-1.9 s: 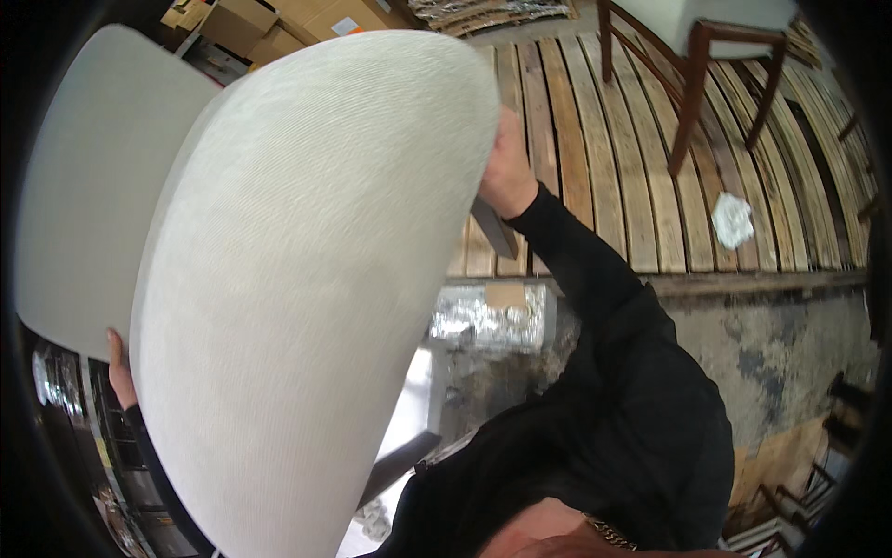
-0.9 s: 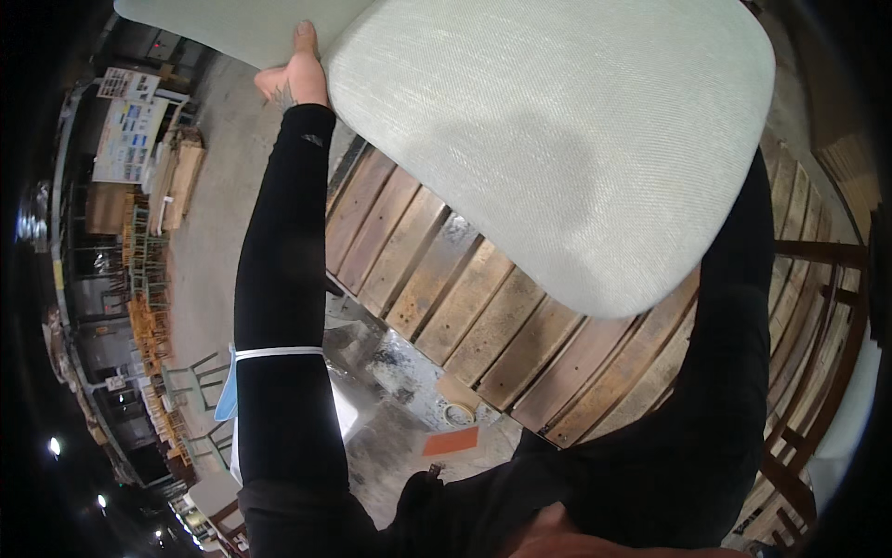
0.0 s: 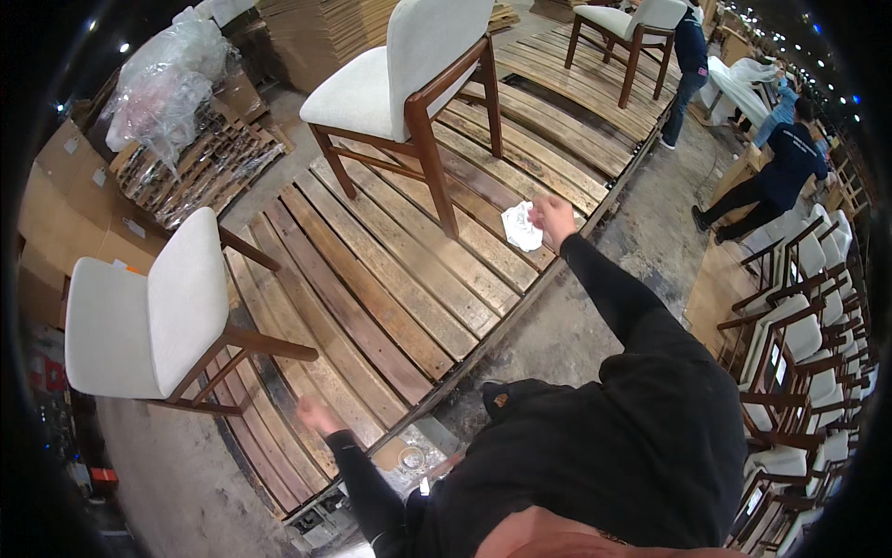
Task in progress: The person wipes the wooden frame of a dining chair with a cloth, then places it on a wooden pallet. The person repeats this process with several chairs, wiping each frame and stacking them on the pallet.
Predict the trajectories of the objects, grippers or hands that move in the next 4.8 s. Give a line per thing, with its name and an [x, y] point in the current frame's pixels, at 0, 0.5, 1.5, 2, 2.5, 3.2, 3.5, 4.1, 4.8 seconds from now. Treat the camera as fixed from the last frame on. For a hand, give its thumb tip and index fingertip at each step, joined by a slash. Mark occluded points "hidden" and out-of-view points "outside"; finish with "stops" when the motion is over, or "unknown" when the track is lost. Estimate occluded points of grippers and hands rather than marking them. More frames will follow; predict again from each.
white upholstered wooden chair: [390, 98] [393, 83] [395, 112] [411, 95] [430, 92] [442, 72] [442, 72] [442, 72] hidden
left hand: [302, 391]/[293, 393] [485, 409]/[482, 414] [448, 366]/[443, 365] [424, 242]/[420, 243] [403, 134]/[382, 151] [462, 187]/[454, 198] [578, 391]/[585, 396] [640, 465]/[641, 452] [642, 524]/[644, 513]
right hand: [540, 199]/[531, 202] [400, 15]/outside [430, 44]/[476, 10] [476, 12]/outside [503, 10]/outside [516, 53]/[527, 44] [567, 369]/[554, 384] [500, 368]/[493, 366] outside

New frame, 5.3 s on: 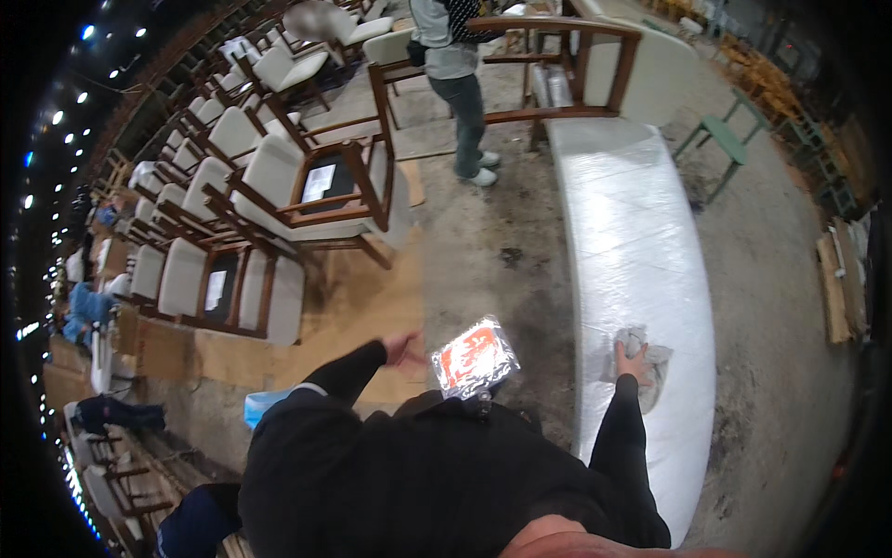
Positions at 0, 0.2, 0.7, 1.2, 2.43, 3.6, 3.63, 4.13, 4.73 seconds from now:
white upholstered wooden chair: [599, 70] [599, 70] [599, 70] [626, 117] [635, 138] [689, 514] [692, 514] [699, 508] [702, 505]
grey wiping cloth: [641, 363] [642, 359] [674, 391] [650, 388] [667, 173] outside outside outside [728, 555]
left hand: [421, 325]/[427, 339] [433, 270]/[438, 277] [412, 301]/[409, 306] [527, 108]/[530, 101] [486, 45]/[498, 41] [626, 531]/[634, 504] [627, 531]/[635, 503] [625, 524]/[642, 492] [619, 524]/[636, 499]
right hand: [614, 343]/[648, 343] [618, 355]/[644, 348] [670, 399]/[687, 405] [644, 381]/[652, 387] [695, 155]/[687, 161] outside outside outside [727, 528]/[732, 529]

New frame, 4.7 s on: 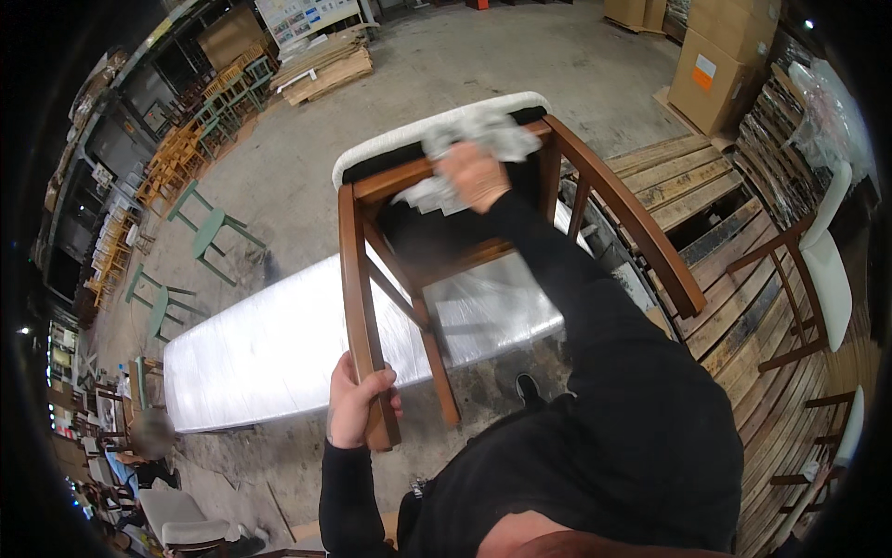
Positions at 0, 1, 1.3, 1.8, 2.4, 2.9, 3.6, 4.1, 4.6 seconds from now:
grey wiping cloth: [474, 142] [377, 365] [342, 187] [396, 196] [432, 249] [432, 273] [455, 267] [423, 269] [425, 275]
left hand: [391, 374]/[375, 359] [278, 394]/[294, 369] [317, 394]/[276, 362] [337, 375]/[319, 349] [383, 377]/[331, 349] [379, 378]/[323, 353] [382, 373]/[328, 353] [383, 374]/[341, 350] [381, 376]/[338, 355]
right hand: [443, 171]/[443, 163] [382, 355]/[351, 357] [347, 247]/[334, 248] [390, 220]/[421, 189] [448, 256]/[459, 235] [414, 284]/[409, 275] [450, 293]/[444, 275] [432, 296]/[425, 292] [424, 298]/[410, 288]

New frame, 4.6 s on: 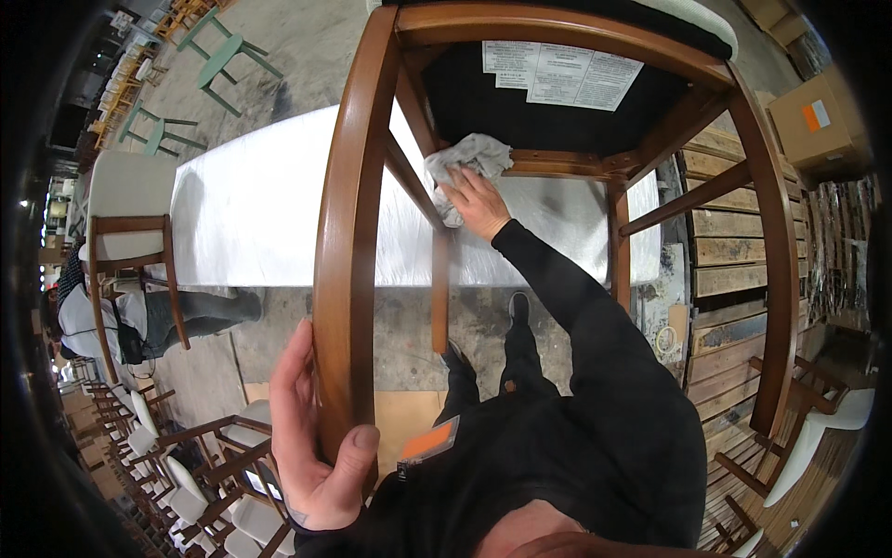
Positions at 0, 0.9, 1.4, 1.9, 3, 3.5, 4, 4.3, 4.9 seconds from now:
white upholstered wooden chair: [555, 100] [558, 101] [567, 97] [568, 97] [549, 85] [567, 97] [555, 105] [550, 133] [551, 168]
grey wiping cloth: [467, 167] [539, 147] [607, 161] [603, 161] [652, 118] [389, 24] [525, 47] [459, 183] [415, 263]
left hand: [374, 427]/[305, 328] [369, 422]/[295, 319] [348, 416]/[295, 320] [345, 413]/[293, 323] [370, 427]/[307, 314] [371, 407]/[316, 303] [379, 409]/[316, 296] [383, 427]/[294, 295] [393, 424]/[292, 293]
right hand: [455, 196]/[440, 178] [543, 169]/[569, 152] [574, 167]/[601, 171] [573, 171]/[603, 171] [610, 70]/[643, 63] [426, 54]/[425, 30] [513, 66]/[546, 38] [441, 225]/[453, 201] [429, 267]/[429, 263]

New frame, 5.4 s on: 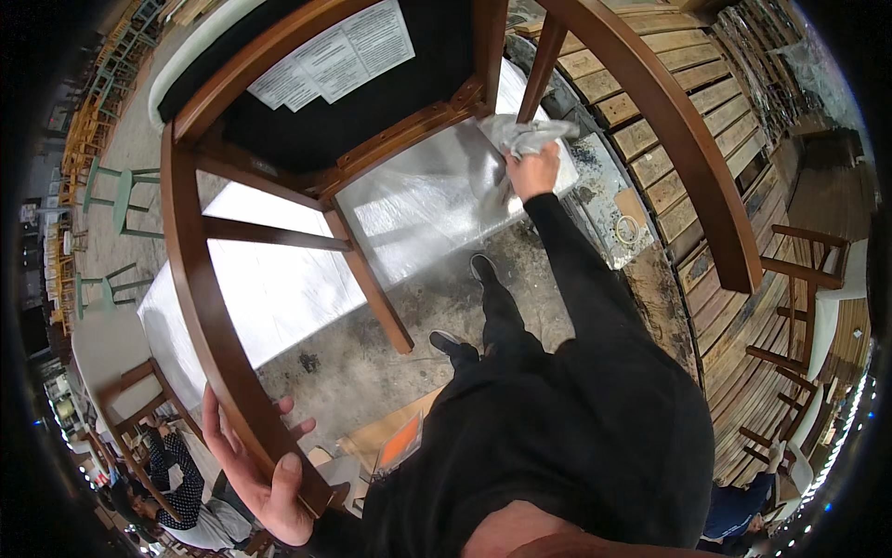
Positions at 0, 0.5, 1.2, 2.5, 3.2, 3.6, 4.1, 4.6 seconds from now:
white upholstered wooden chair: [348, 91] [336, 85] [332, 90] [339, 102] [352, 94] [362, 89] [414, 112] [614, 167]
grey wiping cloth: [527, 135] [567, 150] [356, 154] hidden [246, 322] stops
left hand: [288, 453]/[208, 389] [294, 450]/[216, 381] [237, 463]/[184, 417] [243, 362]/[268, 321] [392, 314]/[422, 274] [298, 177]/[309, 182] [275, 172]/[306, 161] [304, 206]/[324, 183]
right hand: [503, 162]/[521, 160] [563, 159]/[581, 137] [280, 228]/[266, 163] [571, 19]/outside outside outside/[363, 10] [431, 42]/[446, 37] [839, 159]/[784, 133]

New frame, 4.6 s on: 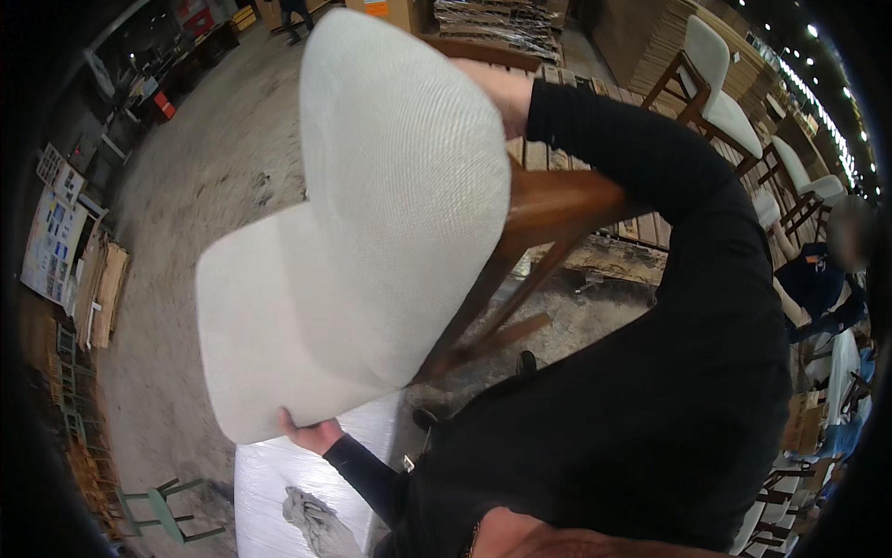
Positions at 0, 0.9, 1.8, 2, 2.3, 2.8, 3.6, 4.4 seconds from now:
white upholstered wooden chair: [383, 230] [536, 14] [526, 40] [517, 35] stops
left hand: [276, 409]/[279, 389] outside outside outside [535, 118]/[519, 114] outside [591, 508]/[599, 490] outside
right hand: [409, 67]/[396, 103] [600, 56]/[590, 59] [578, 71]/[570, 74] [574, 70]/[567, 72] [594, 140]/[589, 143] [469, 241]/[469, 237] [484, 553]/[481, 552] outside

